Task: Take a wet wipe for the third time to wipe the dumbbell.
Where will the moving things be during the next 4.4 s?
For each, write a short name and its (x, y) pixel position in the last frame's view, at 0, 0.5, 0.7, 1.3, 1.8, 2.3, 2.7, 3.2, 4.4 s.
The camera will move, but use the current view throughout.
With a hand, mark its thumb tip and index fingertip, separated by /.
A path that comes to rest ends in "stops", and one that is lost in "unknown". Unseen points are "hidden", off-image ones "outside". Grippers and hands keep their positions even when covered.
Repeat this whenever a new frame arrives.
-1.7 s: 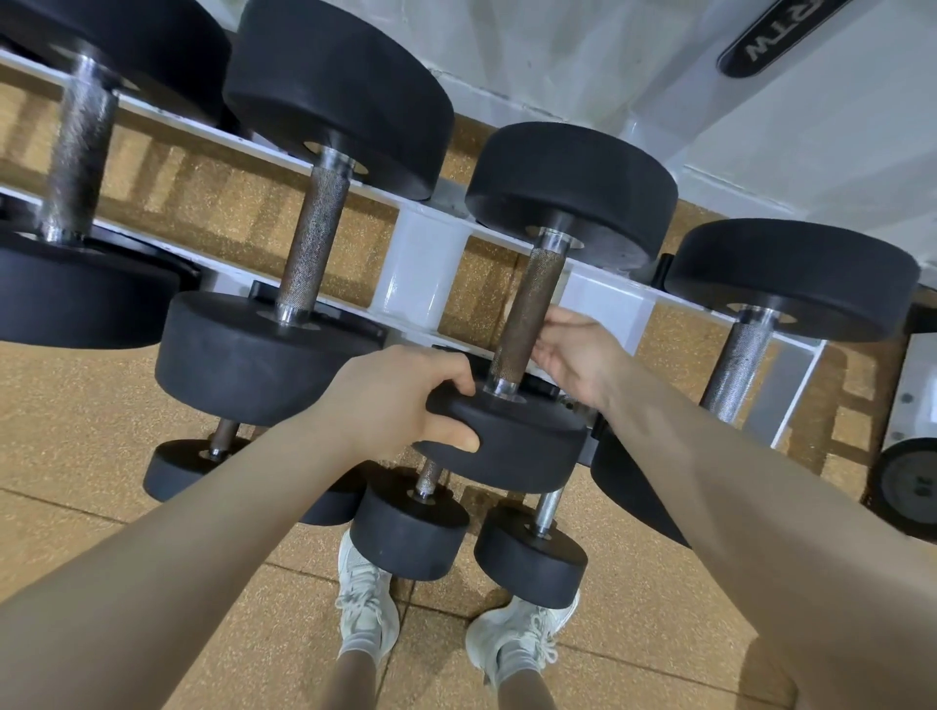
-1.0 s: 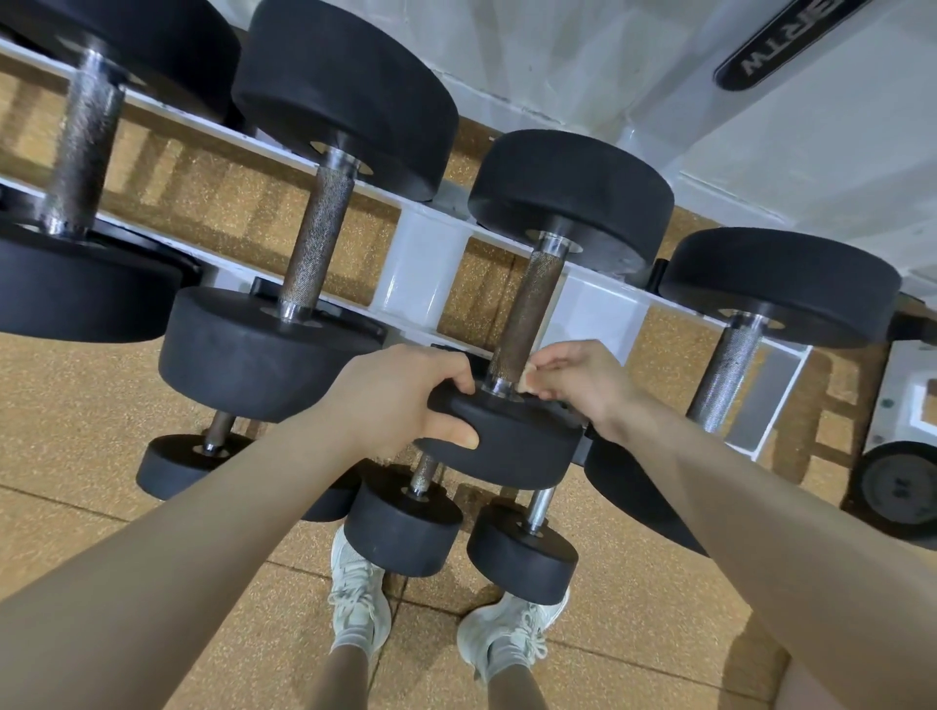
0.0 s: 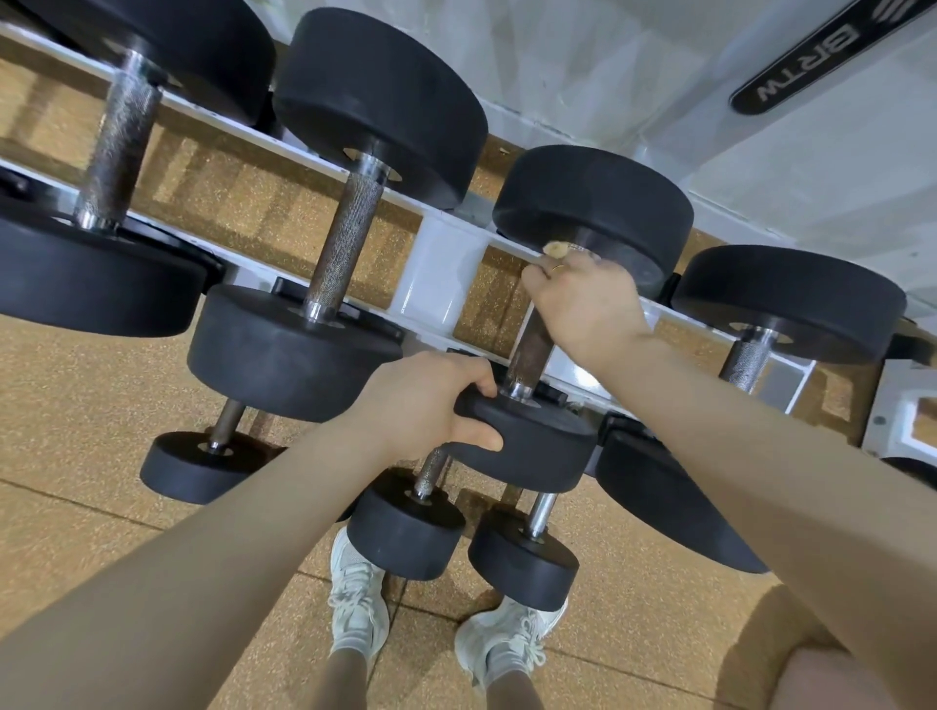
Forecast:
stained white wet wipe: (556, 250) (516, 330) (499, 367) (570, 331) (588, 278) (592, 277) (563, 255) (536, 265) (619, 405)
left hand: (506, 437)/(495, 385) (505, 435)/(496, 387) (505, 436)/(496, 388) (505, 438)/(497, 387) (504, 440)/(499, 387) (505, 437)/(500, 386) (507, 431)/(501, 381) (505, 435)/(497, 385) (626, 420)/(598, 318)
right hand: (571, 332)/(553, 299) (537, 342)/(511, 319) (511, 370)/(495, 356) (582, 339)/(576, 344) (571, 291)/(575, 274) (586, 276)/(583, 262) (580, 269)/(552, 250) (579, 292)/(541, 252) (641, 382)/(619, 381)

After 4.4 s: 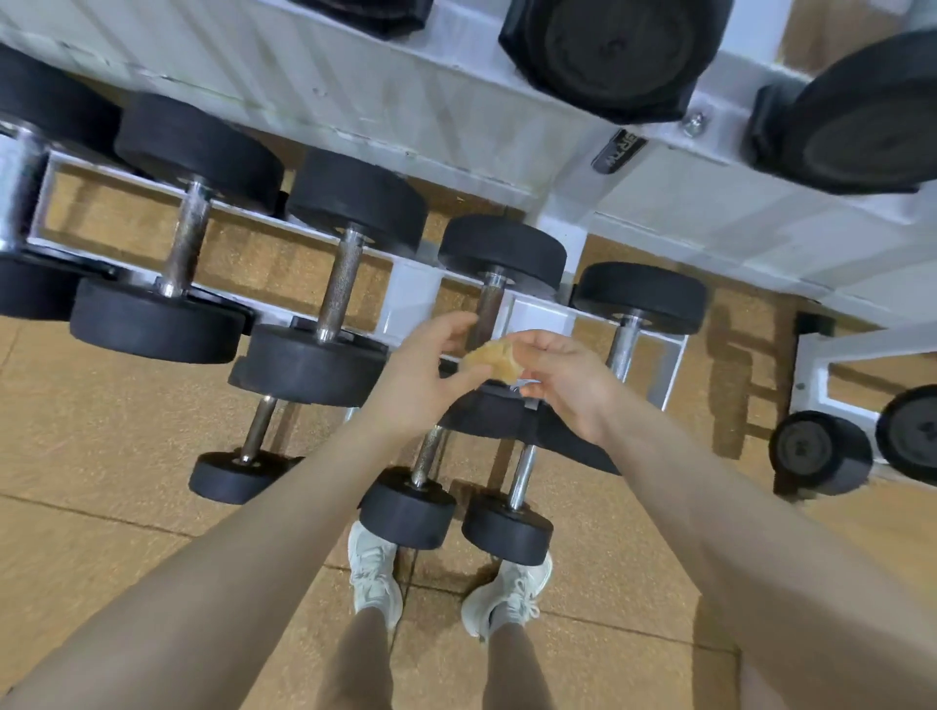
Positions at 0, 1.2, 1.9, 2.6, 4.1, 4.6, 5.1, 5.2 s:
stained white wet wipe: (495, 359) (687, 511) (665, 543) (753, 459) (669, 373) (658, 369) (663, 335) (650, 338)
left hand: (492, 363)/(480, 315) (645, 649)/(660, 509) (630, 482)/(639, 516) (768, 482)/(775, 409) (653, 371)/(655, 361) (656, 360)/(649, 365) (609, 379)/(603, 372) (600, 391)/(598, 383)
right hand: (508, 347)/(495, 346) (716, 505)/(655, 491) (777, 517)/(698, 496) (779, 470)/(804, 474) (687, 369)/(676, 359) (663, 356)/(653, 352) (678, 338)/(675, 336) (665, 345)/(659, 334)

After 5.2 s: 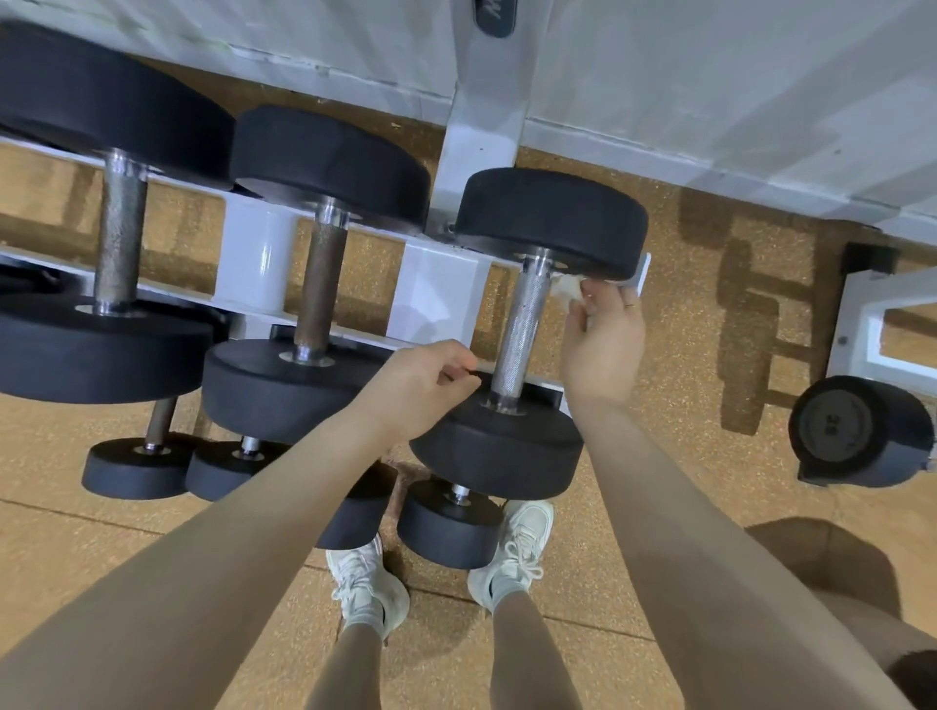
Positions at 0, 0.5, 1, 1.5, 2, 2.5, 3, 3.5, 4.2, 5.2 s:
stained white wet wipe: (568, 288) (561, 318) (536, 385) (527, 396) (526, 398) (514, 325) (517, 286) (503, 302) (489, 333) (497, 361)
left hand: (476, 373)/(483, 360) (479, 424)/(483, 404) (476, 423)/(478, 399) (478, 422)/(477, 398) (476, 422)/(476, 398) (478, 420)/(477, 400) (477, 420)/(476, 398) (477, 422)/(476, 398) (469, 427)/(474, 401) (482, 426)/(479, 400)
right hand: (588, 299)/(583, 283) (588, 321)/(563, 344) (555, 377)/(553, 407) (552, 395)/(552, 415) (550, 390)/(546, 417) (518, 334)/(506, 329) (547, 315)/(522, 296) (544, 318)/(519, 306) (511, 360)/(487, 345) (532, 378)/(499, 362)

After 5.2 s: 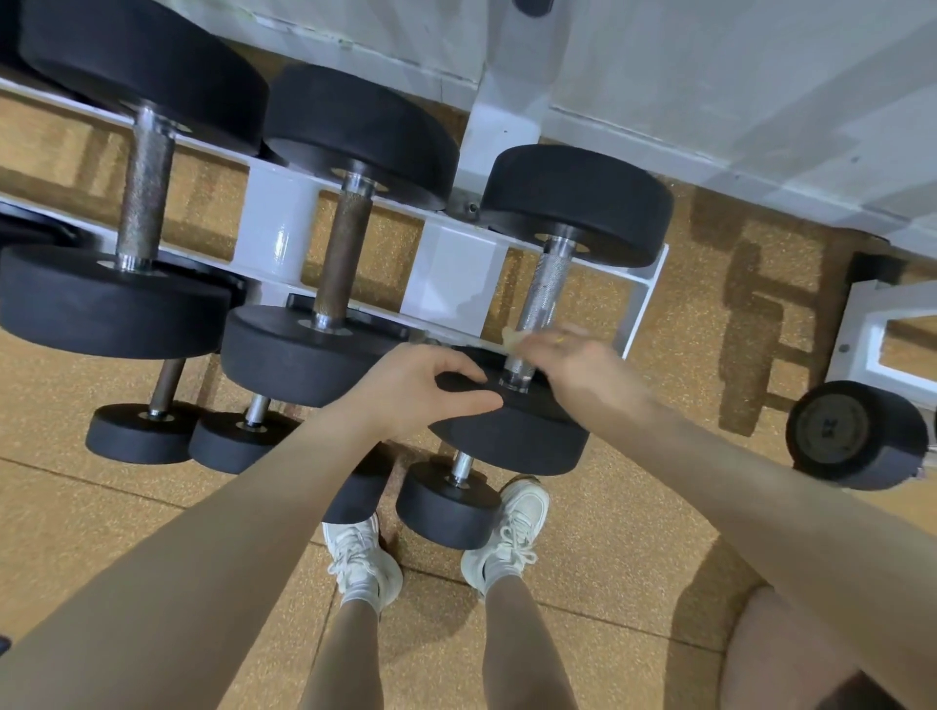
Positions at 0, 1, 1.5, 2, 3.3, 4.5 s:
stained white wet wipe: (512, 340) (569, 293) (559, 317) (564, 302) (514, 274) (554, 329)
left hand: (498, 399)/(494, 375) (516, 435)/(517, 374) (517, 435)/(515, 375) (517, 436)/(515, 379) (499, 418)/(478, 366) (505, 422)/(478, 368)
right hand: (547, 357)/(514, 341) (561, 279)/(552, 277) (561, 311)/(554, 298) (558, 307)/(558, 288) (561, 324)/(534, 297) (546, 334)/(548, 318)

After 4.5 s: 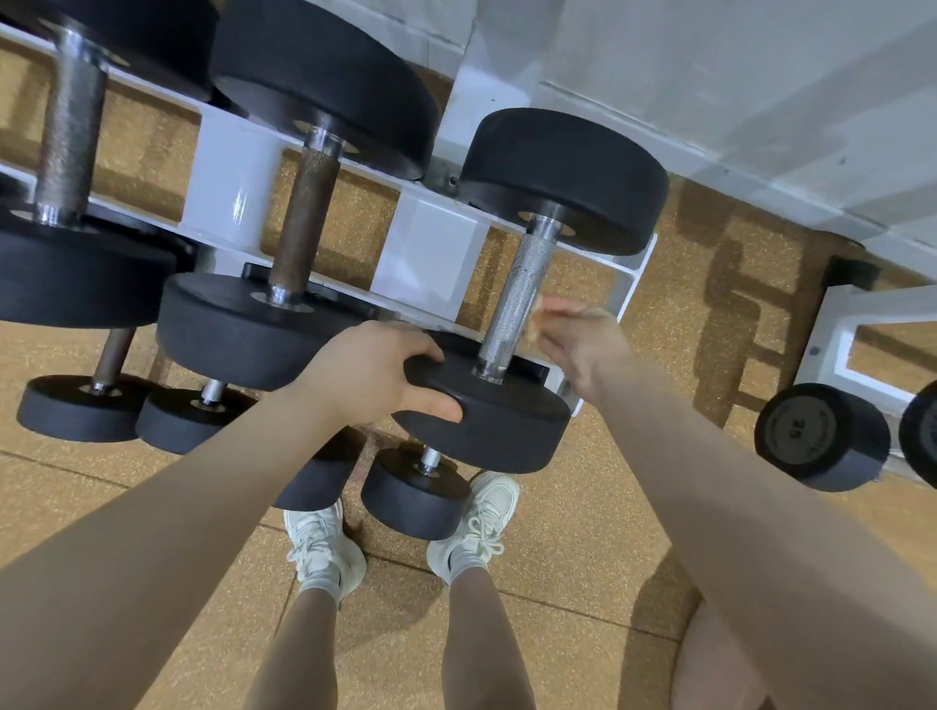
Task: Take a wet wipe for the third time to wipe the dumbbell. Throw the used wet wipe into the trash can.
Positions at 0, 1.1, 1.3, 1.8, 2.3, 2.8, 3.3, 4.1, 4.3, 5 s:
stained white wet wipe: (534, 318) (524, 350) (508, 345) (485, 370) (504, 645) hidden hidden outside hidden hidden
left hand: (477, 417)/(451, 356) (466, 400)/(434, 343) (458, 406)/(429, 343) (442, 403)/(427, 344) (500, 611)/(546, 541) unknown
right hand: (526, 322)/(529, 305) (513, 347)/(516, 352) (512, 347)/(512, 330) (500, 368)/(487, 356) (532, 651)/(554, 600) unknown

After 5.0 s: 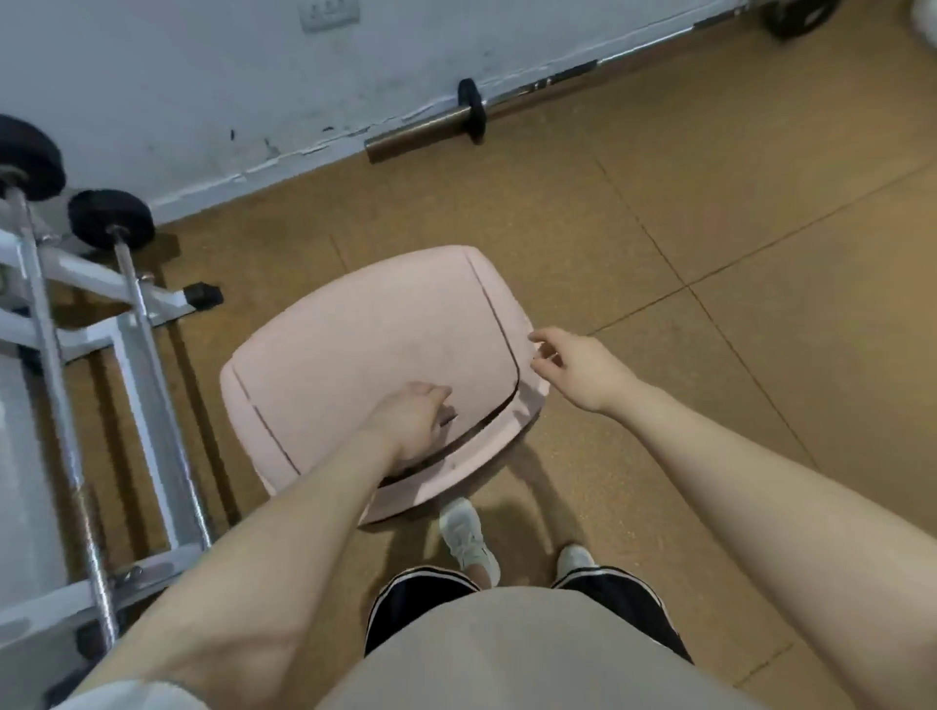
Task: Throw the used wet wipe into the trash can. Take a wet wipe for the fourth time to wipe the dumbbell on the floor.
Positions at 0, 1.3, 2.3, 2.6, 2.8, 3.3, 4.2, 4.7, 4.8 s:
left hand: (444, 410)/(445, 382) outside outside outside outside outside outside outside outside
right hand: (531, 357)/(528, 333) outside outside outside outside outside outside outside outside

